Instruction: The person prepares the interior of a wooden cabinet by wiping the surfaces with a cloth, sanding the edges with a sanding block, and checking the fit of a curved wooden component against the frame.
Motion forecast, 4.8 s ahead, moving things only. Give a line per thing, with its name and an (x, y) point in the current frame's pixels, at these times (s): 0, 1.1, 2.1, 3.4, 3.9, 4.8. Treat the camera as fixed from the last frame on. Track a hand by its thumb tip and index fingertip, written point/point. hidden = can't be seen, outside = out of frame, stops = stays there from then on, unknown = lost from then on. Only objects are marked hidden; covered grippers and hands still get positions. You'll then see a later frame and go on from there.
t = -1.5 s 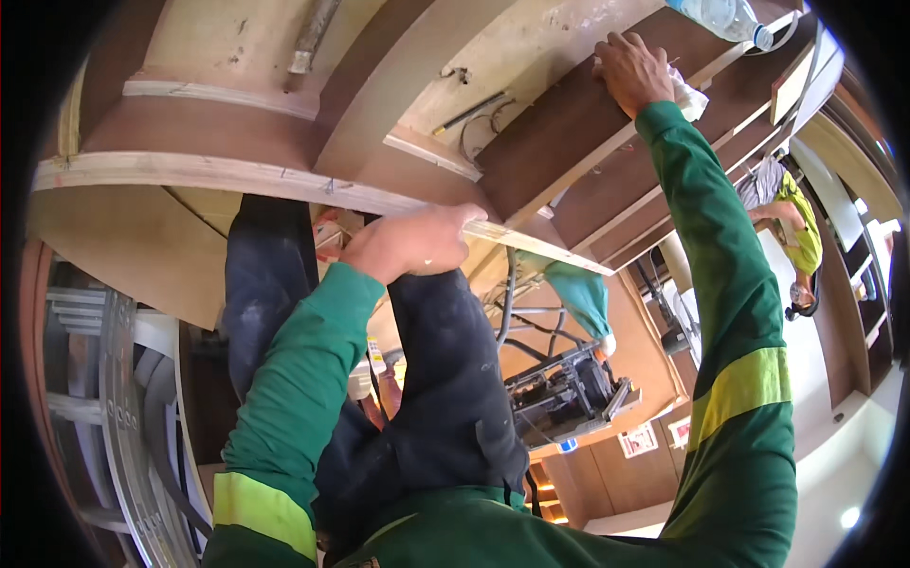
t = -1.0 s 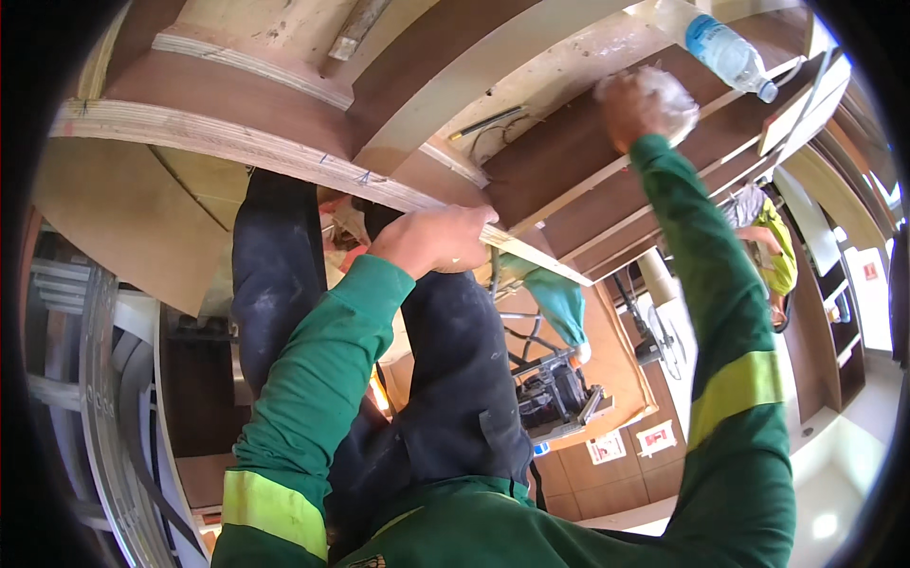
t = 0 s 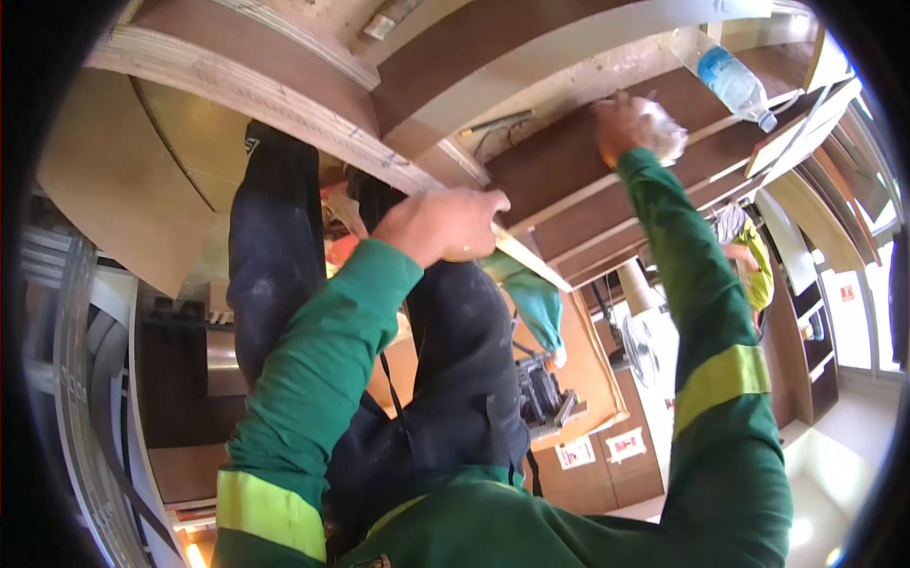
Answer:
white cloth: (660, 131) (662, 124) (578, 186) (549, 161) (541, 184) (504, 216)
left hand: (477, 231)/(501, 204) (471, 234)/(491, 213) (532, 199)/(525, 166) (457, 307)/(458, 280) (452, 299)/(458, 265) (418, 293)/(426, 264)
right hand: (599, 131)/(595, 117) (603, 122)/(613, 114) (584, 186)/(583, 178) (508, 212)/(492, 195) (501, 224)/(492, 204) (491, 228)/(499, 217)

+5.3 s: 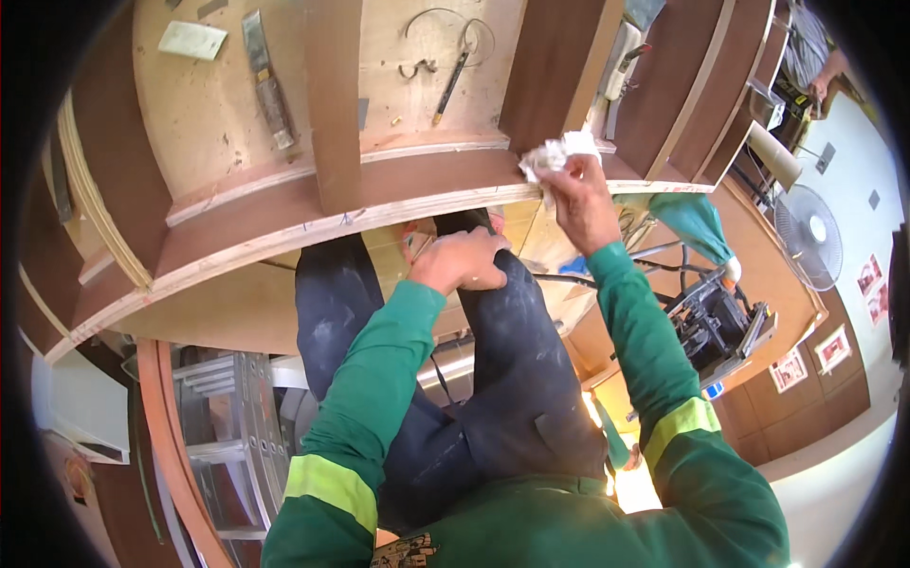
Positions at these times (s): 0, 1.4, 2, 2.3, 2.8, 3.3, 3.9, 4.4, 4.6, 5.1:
white cloth: (557, 156) (580, 116) (588, 111) outside (598, 4) outside outside outside outside outside
left hand: (495, 280)/(504, 244) (501, 263)/(512, 225) (500, 261)/(504, 221) (493, 259)/(500, 220) (498, 252)/(499, 209) (497, 243)/(498, 208) (502, 240)/(502, 206) (505, 241)/(501, 207) (498, 242)/(494, 209) (485, 245)/(480, 207)
right hand: (547, 183)/(542, 170) (577, 169)/(555, 167) (547, 160)/(538, 142) outside (562, 62)/(548, 42) (560, 53)/(545, 34) outside (566, 22)/(547, 5) (571, 43)/(546, 23) (578, 13)/outside

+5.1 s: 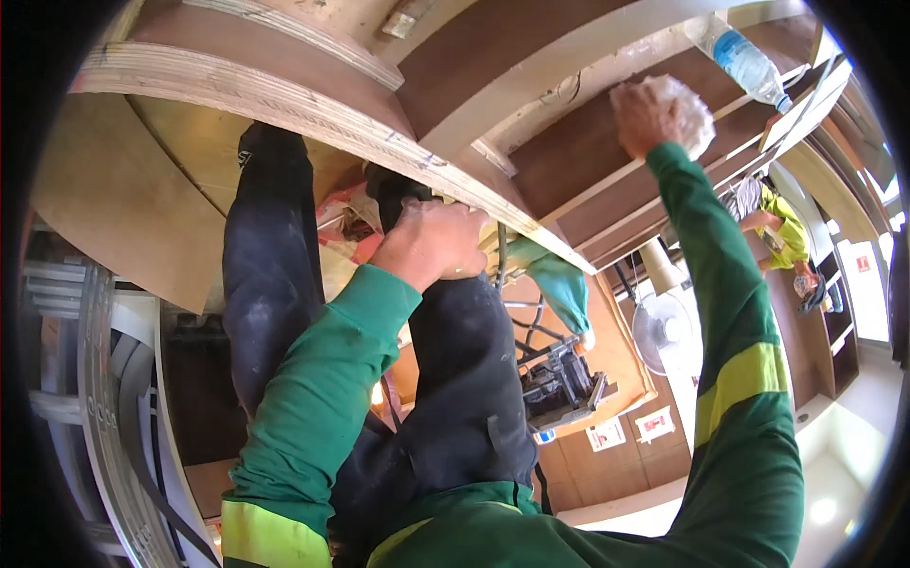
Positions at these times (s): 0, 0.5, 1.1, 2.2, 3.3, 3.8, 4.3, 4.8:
white cloth: (680, 114) (630, 126) (644, 174) (704, 121) (599, 160) (572, 169) (547, 178) (469, 274)
left hand: (472, 252)/(469, 216) (472, 259)/(468, 221) (472, 260)/(460, 225) (465, 265)/(464, 224) (427, 249)/(432, 208) (429, 249)/(434, 209) (353, 256)/(359, 220) (336, 269)/(294, 181)
right hand: (620, 118)/(615, 96) (583, 143)/(573, 118) (575, 169)/(588, 140) (721, 92)/(721, 89) (591, 144)/(586, 152) (626, 108)/(628, 111) (522, 160)/(527, 173) (440, 234)/(439, 225)

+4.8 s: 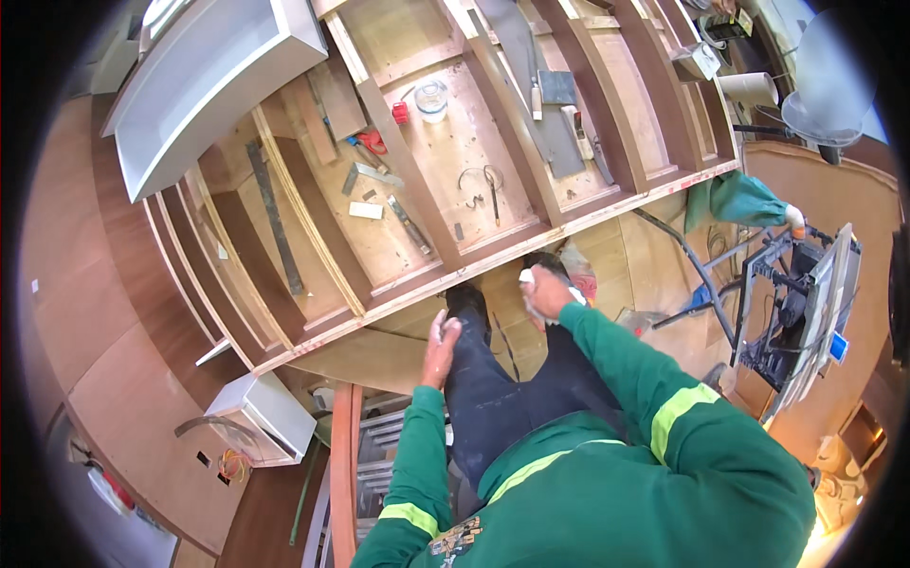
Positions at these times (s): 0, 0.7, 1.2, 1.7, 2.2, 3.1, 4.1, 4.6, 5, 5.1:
white cloth: (537, 288) (545, 237) (562, 230) stops
long flexible brown veneer strip: (273, 216) (273, 216) (273, 216) (273, 216) (281, 215) (266, 268) (282, 316) (283, 272) (314, 257) (332, 262)
left hand: (458, 324)/(446, 311) (555, 260)/(537, 238) (476, 319)/(455, 302) (326, 293)/(296, 285) (321, 272)/(296, 260) (391, 362)/(361, 327) (295, 268)/(292, 266) (285, 227)/(267, 220) (290, 186)/(254, 183) (309, 178)/(269, 168)
right hand: (525, 283)/(533, 278) (562, 224)/(555, 217) (585, 197)/(582, 189) (631, 348)/(634, 349) (529, 379)/(527, 376) (373, 336)/(379, 320) (391, 365)/(395, 340) (380, 327)/(380, 318) (371, 297)/(374, 294) (379, 289)/(385, 286)

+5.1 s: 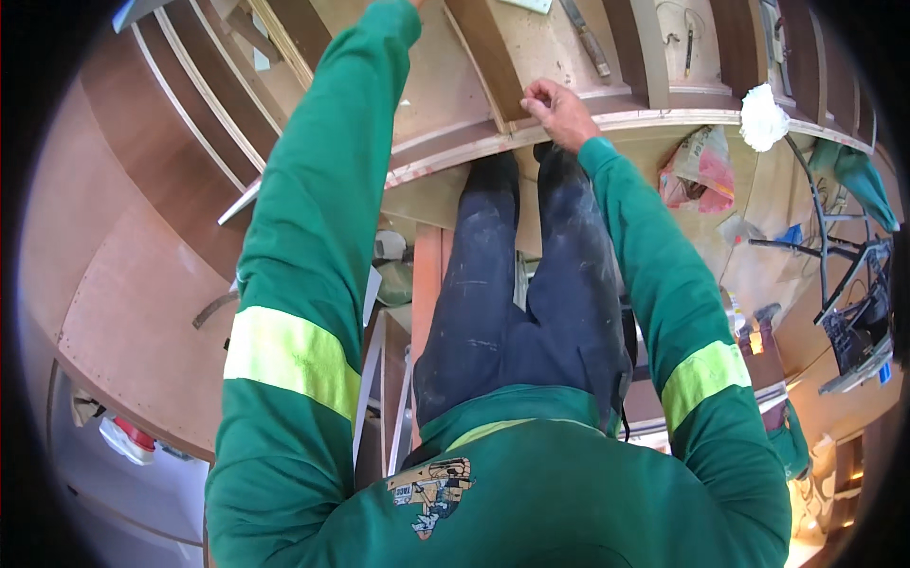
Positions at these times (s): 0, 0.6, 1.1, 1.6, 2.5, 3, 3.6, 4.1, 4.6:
long flexible brown veneer strip: (479, 45) (484, 85) (466, 71) (571, 266) (747, 392) (820, 221) (768, 82) (811, 139) (373, 225)
left hand: outside outside outside (476, 219)/(459, 122) (618, 247)/(612, 175) (678, 214)/(658, 195) (692, 166)/(672, 132) (692, 157)/(665, 117) unknown
right hand: (520, 104)/(524, 103) (510, 105)/(515, 105) (511, 108)/(514, 109) (555, 185)/(542, 181) (721, 227)/(709, 222) (768, 91)/(768, 87) unknown

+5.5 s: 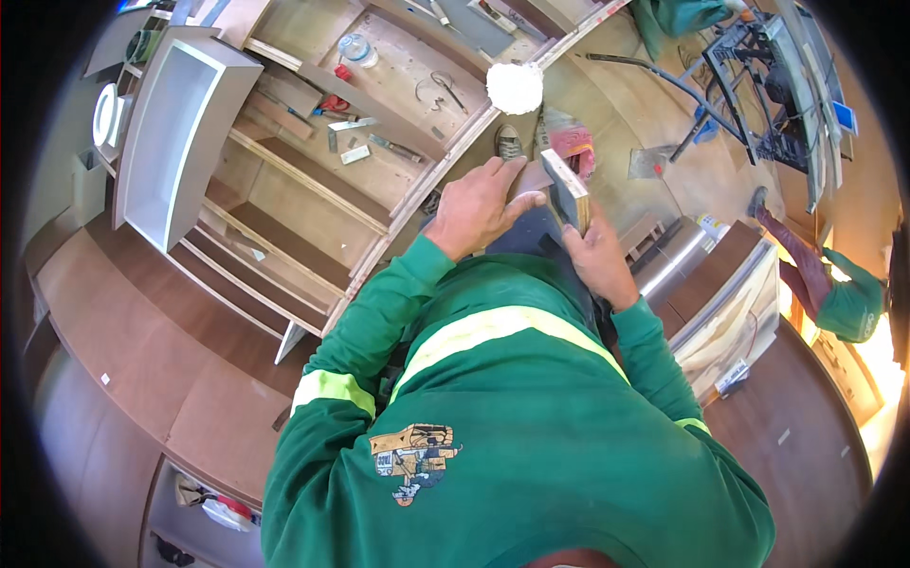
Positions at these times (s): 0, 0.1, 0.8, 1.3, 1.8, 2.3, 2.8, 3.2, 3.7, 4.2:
long flexible brown veneer strip: (526, 182) (529, 182) (545, 197) (546, 196) (543, 200) (547, 198) (543, 198) (541, 187) (536, 171) (419, 251)
gray sanding block: (564, 189) (564, 192) (572, 197) (566, 191) (568, 196) (576, 196) (566, 182) (566, 178) (563, 159) (600, 159)
left hand: (541, 200)/(519, 161) (545, 201)/(523, 163) (561, 212)/(546, 188) (561, 217)/(553, 197) (558, 213)/(549, 192) (563, 211)/(554, 190) (560, 207)/(551, 189) (556, 197)/(547, 182) (559, 189)/(550, 168) (556, 202)/(535, 162)
right hand: (564, 229)/(571, 183) (566, 232)/(573, 183) (578, 234)/(580, 188) (575, 228)/(575, 183) (579, 235)/(575, 190) (585, 231)/(580, 182) (578, 219)/(575, 172) (582, 218)/(575, 166) (578, 197)/(569, 148) (623, 203)/(612, 141)

